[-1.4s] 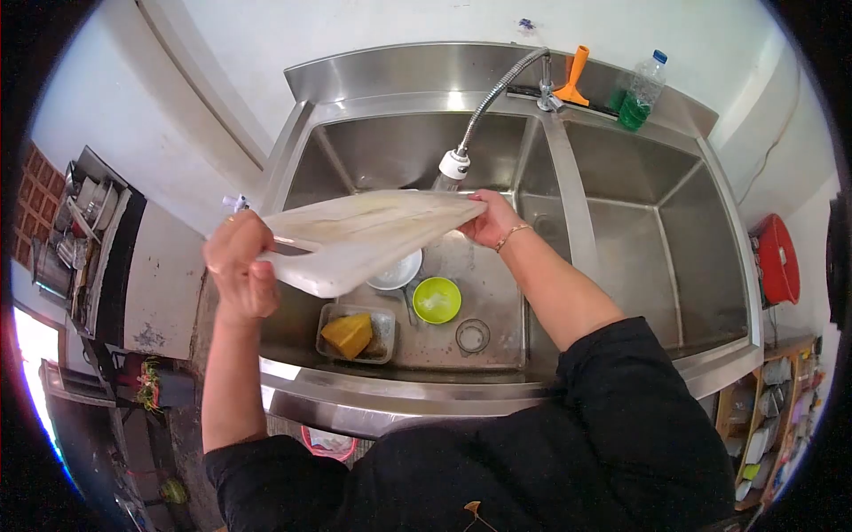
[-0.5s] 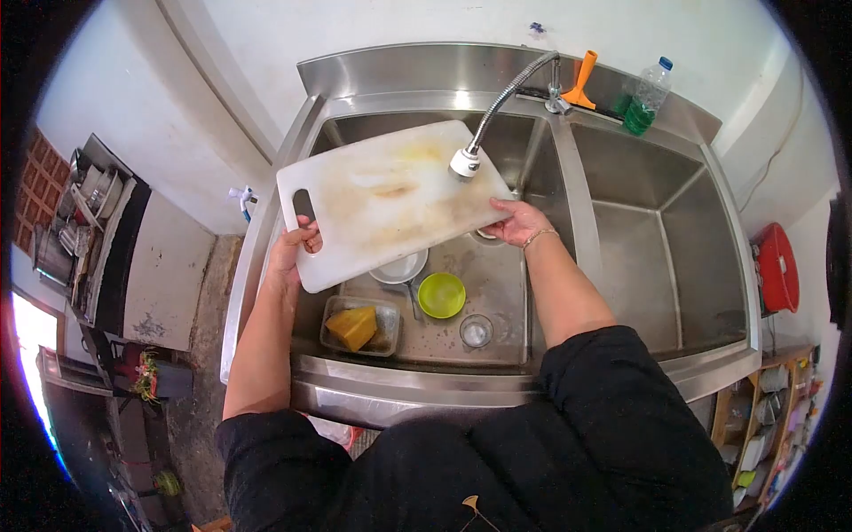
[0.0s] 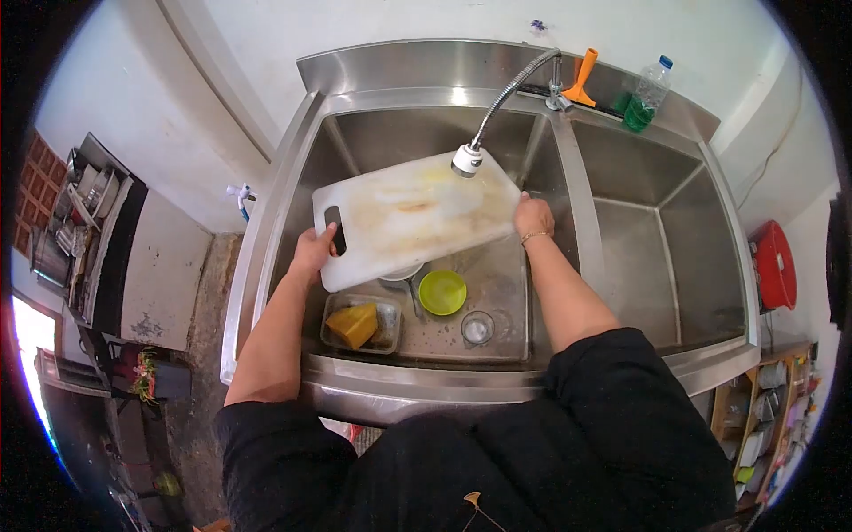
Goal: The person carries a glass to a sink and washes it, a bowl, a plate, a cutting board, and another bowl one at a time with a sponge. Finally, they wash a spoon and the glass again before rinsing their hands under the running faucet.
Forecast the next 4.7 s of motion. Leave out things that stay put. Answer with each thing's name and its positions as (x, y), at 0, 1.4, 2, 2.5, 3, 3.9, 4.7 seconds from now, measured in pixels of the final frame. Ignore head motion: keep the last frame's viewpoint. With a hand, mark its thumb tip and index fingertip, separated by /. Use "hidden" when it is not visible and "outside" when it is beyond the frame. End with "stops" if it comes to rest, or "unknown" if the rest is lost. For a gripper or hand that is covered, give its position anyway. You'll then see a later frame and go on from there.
white plastic cutting board: (418, 215) (357, 217) (382, 216) (430, 175) (471, 176) (713, 221) (715, 239)
left hand: (338, 230)/(335, 240) (271, 174)/(277, 166) (313, 179)/(306, 175) (299, 318)/(290, 306) (322, 340)/(310, 336) (327, 325)/(308, 335) (309, 314)/(289, 329)
right hand: (523, 195)/(529, 209) (436, 261)/(435, 259) (413, 260)/(409, 235) (486, 179)/(485, 148) (621, 185)/(616, 101) (745, 208)/(746, 209) (739, 255)/(744, 251)

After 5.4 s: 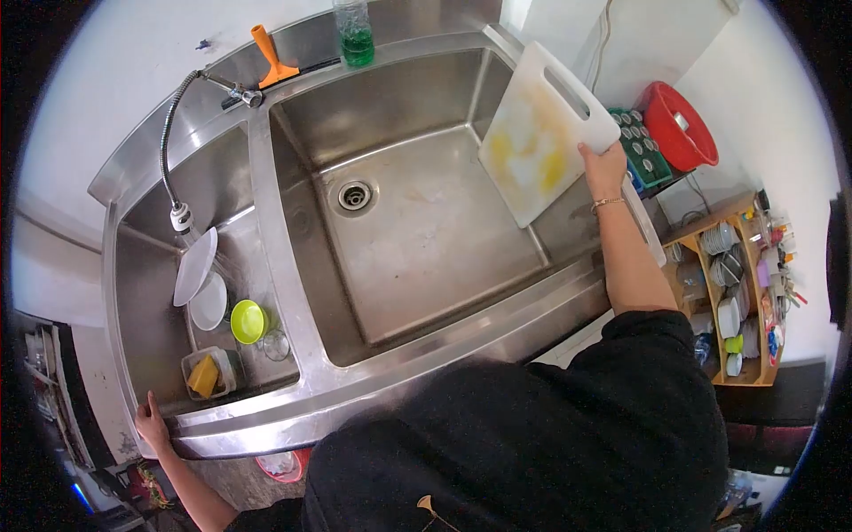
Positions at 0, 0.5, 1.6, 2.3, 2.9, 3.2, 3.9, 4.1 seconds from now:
white plastic cutting board: (543, 133) (535, 134) (452, 152) stops
white square plate: (194, 266) (194, 266) (213, 255) (226, 250) (272, 263) (269, 267) (273, 259) (272, 257)
left hand: (149, 392)/(152, 409) (153, 392)/(154, 409) (155, 311)/(153, 305) (130, 263)/(131, 262) (205, 232)/(209, 229) (178, 265)/(194, 267) (187, 250)/(199, 250) (178, 250)/(193, 249)
right hand: (581, 144)/(598, 135) (596, 111)/(653, 110) (196, 287)/(187, 273) (165, 288)/(168, 279) (205, 239)/(214, 244) (229, 226)/(243, 227) (196, 244)/(207, 223) (190, 246)/(197, 235)

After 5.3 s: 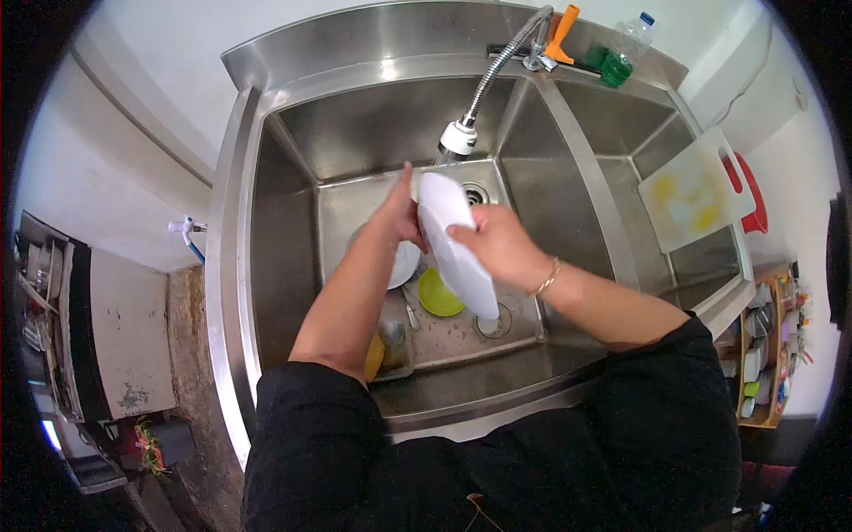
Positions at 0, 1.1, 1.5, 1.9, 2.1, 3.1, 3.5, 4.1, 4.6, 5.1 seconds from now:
white square plate: (454, 242) (436, 227) (427, 225) (423, 202) (432, 181) (525, 229) (518, 221) (519, 217) (548, 223) (600, 227)
white ceramic bowl with printed design: (403, 265) (403, 265) (403, 265) (403, 265) (403, 265) (407, 236) (416, 223) (449, 198) (481, 202) (642, 273)
left hand: (421, 176)/(438, 204) (391, 183)/(399, 195) (381, 179)/(386, 187) (382, 188)/(375, 194) (399, 196)/(396, 199) (434, 253)/(416, 243) (419, 232)/(414, 232) (392, 163)/(398, 173) (415, 186)/(404, 179) (458, 228)/(447, 203)
right hand: (454, 232)/(461, 237) (451, 198)/(470, 160) (404, 194)/(412, 153) (459, 175)/(462, 180) (470, 161)/(473, 166) (557, 200)/(559, 196) (555, 197)/(558, 194) (554, 196)/(558, 194) (574, 201)/(578, 200) (644, 213)/(634, 212)

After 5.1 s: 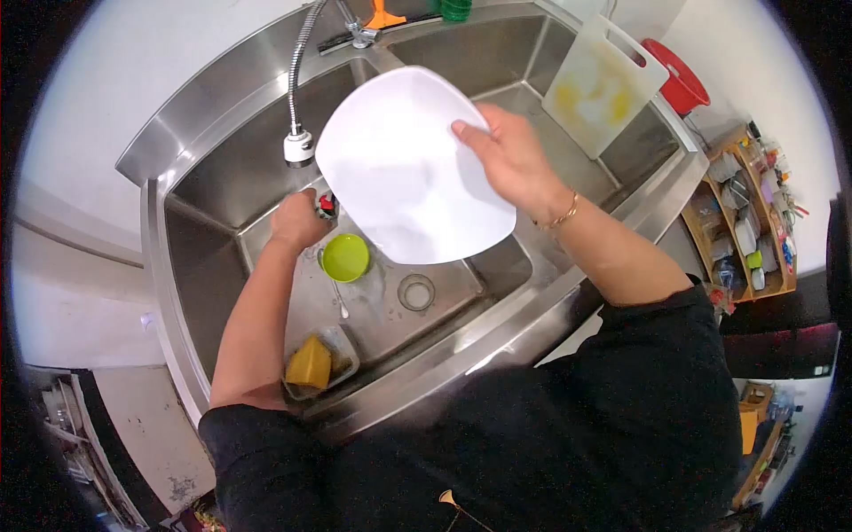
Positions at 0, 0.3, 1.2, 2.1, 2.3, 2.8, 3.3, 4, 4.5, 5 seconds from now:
white square plate: (413, 166) (504, 99) (535, 176) (531, 167) stops
white ceramic bowl with printed design: (325, 207) (379, 184) (407, 186) (330, 229) (319, 257) (207, 322) (195, 263) (227, 250) (179, 286) (171, 274)
left hand: (329, 224)/(314, 206) (331, 216)/(314, 199) (349, 236)/(325, 225) (333, 227)/(333, 220) (340, 227)/(337, 221) (307, 227)/(275, 214) (279, 203)/(291, 200) (303, 215)/(301, 208) (283, 213)/(306, 214) (261, 215)/(280, 212)
right hand: (460, 128)/(458, 131) (575, 57)/(559, 65) (551, 147)/(549, 152) (501, 61)/(504, 78) (392, 170)/(401, 177) (331, 208)/(325, 204) (323, 189)/(328, 161) (324, 248)/(299, 238) (307, 198)/(313, 205) (268, 216)/(268, 193)

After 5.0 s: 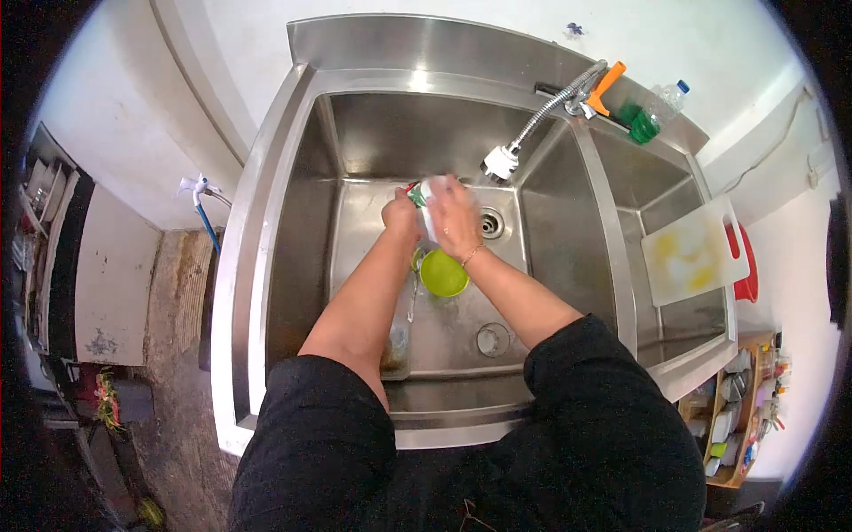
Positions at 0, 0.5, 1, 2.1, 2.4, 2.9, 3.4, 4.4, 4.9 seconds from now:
white ceramic bowl with printed design: (429, 209) (474, 211) (455, 214) (478, 237) (512, 273) (630, 323) (656, 294) (618, 300) (621, 297)
metal spoon: (414, 289) (414, 289) (414, 289) (414, 289) (414, 289) (414, 289) (414, 289) (404, 309) (417, 262)
left hand: (398, 184)/(414, 194) (434, 190)/(439, 207) (419, 193)/(449, 199) (442, 185)/(438, 229) (429, 217)/(420, 226) (491, 237)/(475, 236) (440, 262)/(423, 268) (411, 298)/(404, 288) (414, 288)/(409, 286)
right hand: (432, 198)/(441, 177) (497, 178)/(486, 186) (471, 179)/(471, 189) (476, 247)/(471, 238) (526, 225)/(512, 226) (619, 287)/(594, 280) (652, 291)/(652, 285) (600, 329)/(604, 320) (535, 286)/(531, 280)

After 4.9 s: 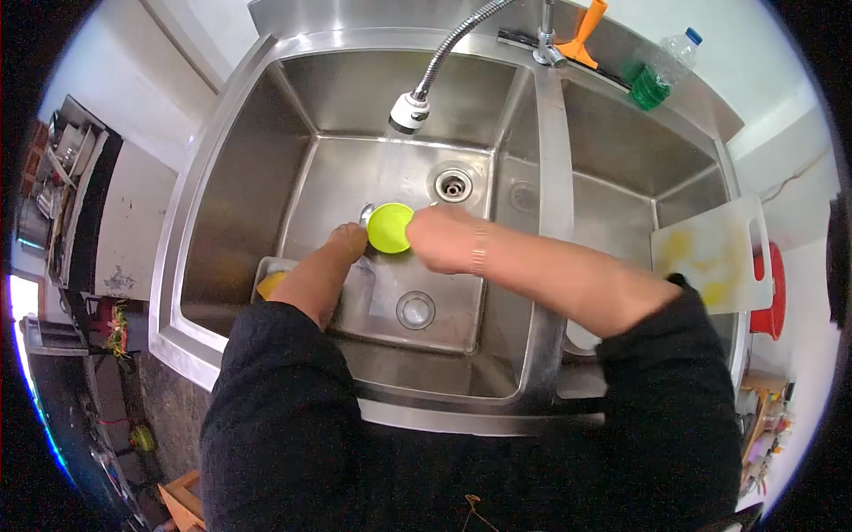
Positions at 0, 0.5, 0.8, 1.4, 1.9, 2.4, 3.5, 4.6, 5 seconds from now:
small lime green bowl: (390, 227) (406, 217) (404, 198) (389, 152) (371, 150) (366, 172) (418, 172) (382, 194) (394, 202)
metal spoon: (365, 218) (368, 210) (367, 199) (365, 170) (350, 178) (345, 175) (398, 151) (395, 169) (397, 167)
left hand: (358, 244)/(356, 241) (378, 228)/(373, 217) (375, 232)/(369, 219) (359, 145)/(380, 144) (359, 154)/(367, 155) (357, 151)/(370, 166) (391, 163)/(398, 150) (380, 135)/(377, 148) (382, 129)/(383, 142)
right hand: (432, 253)/(434, 247) (399, 253)/(403, 244) (404, 221)/(406, 219) (415, 130)/(407, 143) (349, 177)/(355, 179) (361, 196)/(369, 184) (423, 142)/(426, 160) (383, 156)/(391, 173) (381, 159)/(395, 171)

